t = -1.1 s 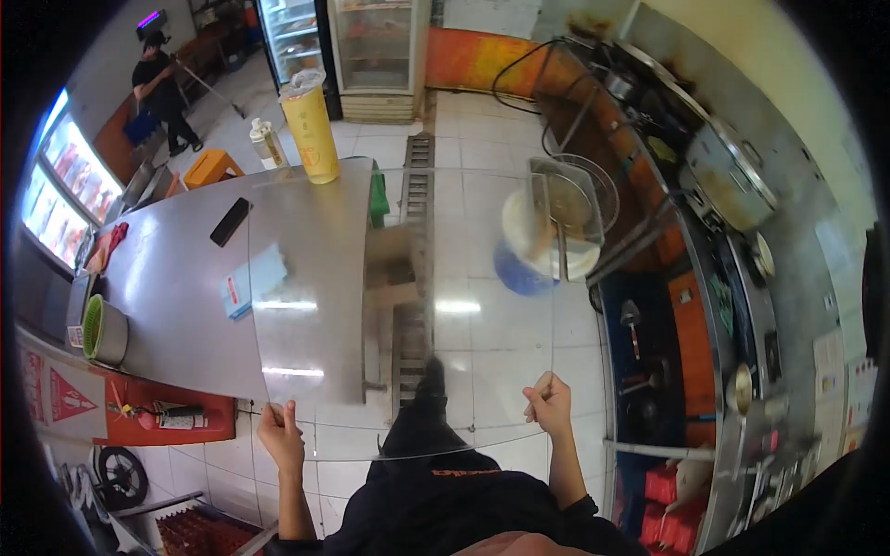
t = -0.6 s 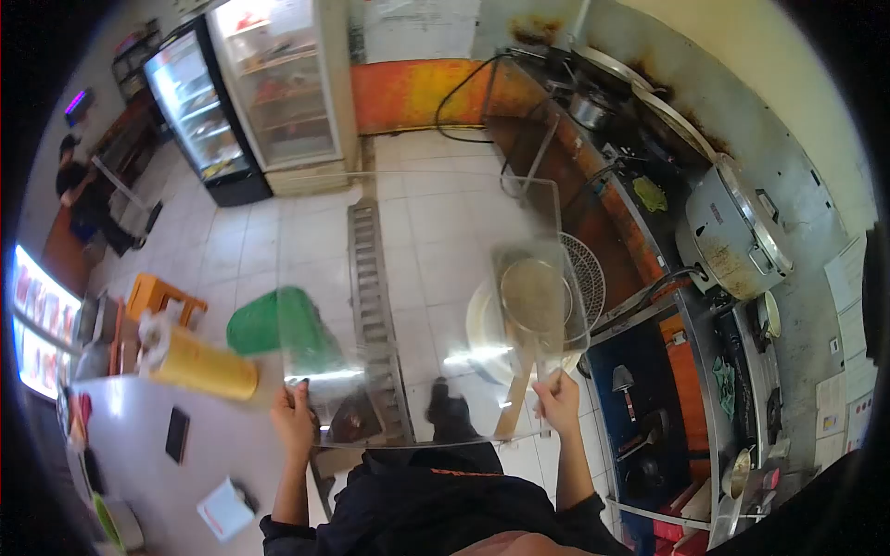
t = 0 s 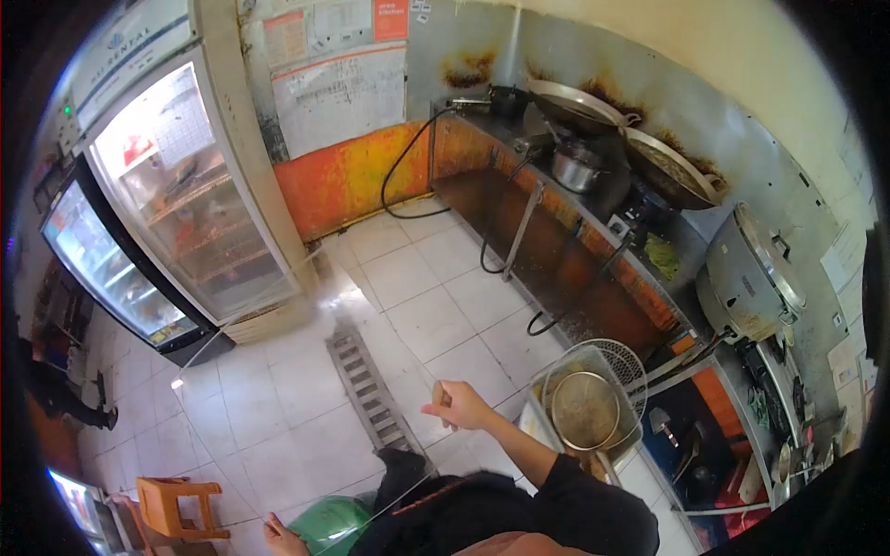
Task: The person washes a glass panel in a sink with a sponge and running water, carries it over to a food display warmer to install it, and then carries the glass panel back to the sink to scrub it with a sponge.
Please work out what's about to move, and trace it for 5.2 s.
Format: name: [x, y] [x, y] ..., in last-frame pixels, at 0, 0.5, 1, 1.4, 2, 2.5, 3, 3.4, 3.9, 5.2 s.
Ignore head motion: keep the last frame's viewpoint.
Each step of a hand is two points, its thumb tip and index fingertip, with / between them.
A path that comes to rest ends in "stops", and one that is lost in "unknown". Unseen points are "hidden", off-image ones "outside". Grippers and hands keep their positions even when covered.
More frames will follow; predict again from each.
clear glass panel: [313, 396] [165, 367] [94, 393] [68, 373] [55, 353] [58, 318] [58, 295] [55, 284] [51, 271] [51, 243]
left hand: [267, 514]/[280, 529] [165, 451]/[175, 463] [112, 444]/[119, 448] [76, 414]/[80, 417] [55, 383]/[57, 386] [54, 347]/[54, 350] [52, 325]/[54, 328] [50, 308]/[52, 314] [47, 293]/[48, 294] [47, 260]/[48, 263]
right hand: [424, 410]/[441, 408] [207, 335]/[214, 331] [102, 347]/[106, 341] [76, 338]/[78, 334] [61, 330]/[63, 327] [62, 303]/[63, 301] [59, 282]/[60, 281] [59, 268]/[61, 267] [56, 256]/[56, 256] [55, 237]/[56, 237]

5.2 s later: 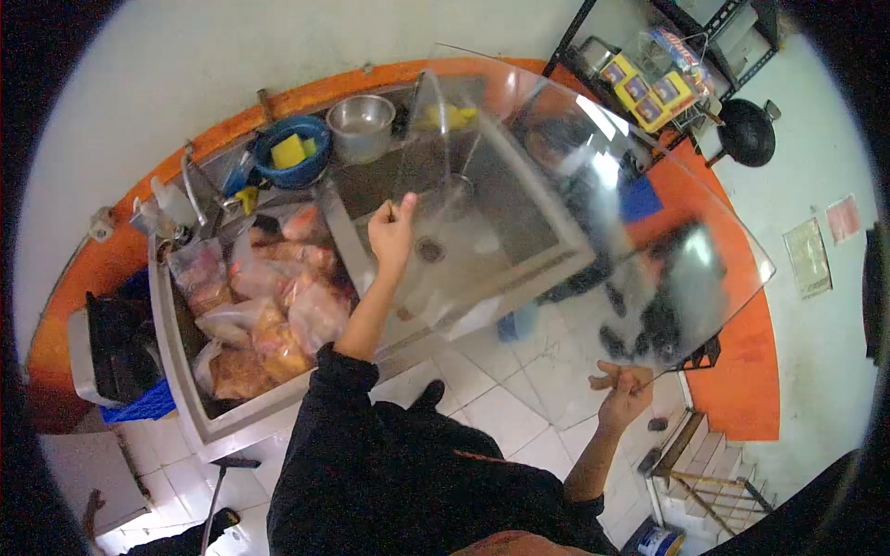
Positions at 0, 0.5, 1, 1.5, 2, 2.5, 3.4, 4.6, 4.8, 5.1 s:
clear glass panel: [570, 229] [476, 170] [452, 213] [443, 220] [435, 199] [424, 206] [433, 214] [410, 231] [406, 232] [410, 211]
yellow-green sponge: [288, 152] [288, 152] [288, 152] [288, 152] [288, 152] [288, 152] [288, 152] [291, 147] [284, 157] [334, 163]
flexible metal faucet spout: [439, 111] [439, 111] [439, 111] [439, 111] [439, 105] [440, 108] [407, 113] [441, 102] stops
left hand: [409, 196]/[391, 226] [347, 170]/[358, 173] [360, 206]/[377, 210] [384, 181]/[368, 190] [421, 175]/[408, 168] [437, 186]/[426, 185] [433, 193]/[417, 200] [414, 201]/[412, 186] [415, 202]/[414, 190] [415, 210]/[400, 202]
right hand: [626, 371]/[623, 370] [556, 187]/[549, 186] [518, 228]/[516, 228] [506, 243]/[498, 243] [436, 127]/[429, 133] [427, 170]/[432, 180] [397, 120]/[396, 120] [276, 158]/[275, 143] [280, 153]/[280, 151] [351, 151]/[334, 145]

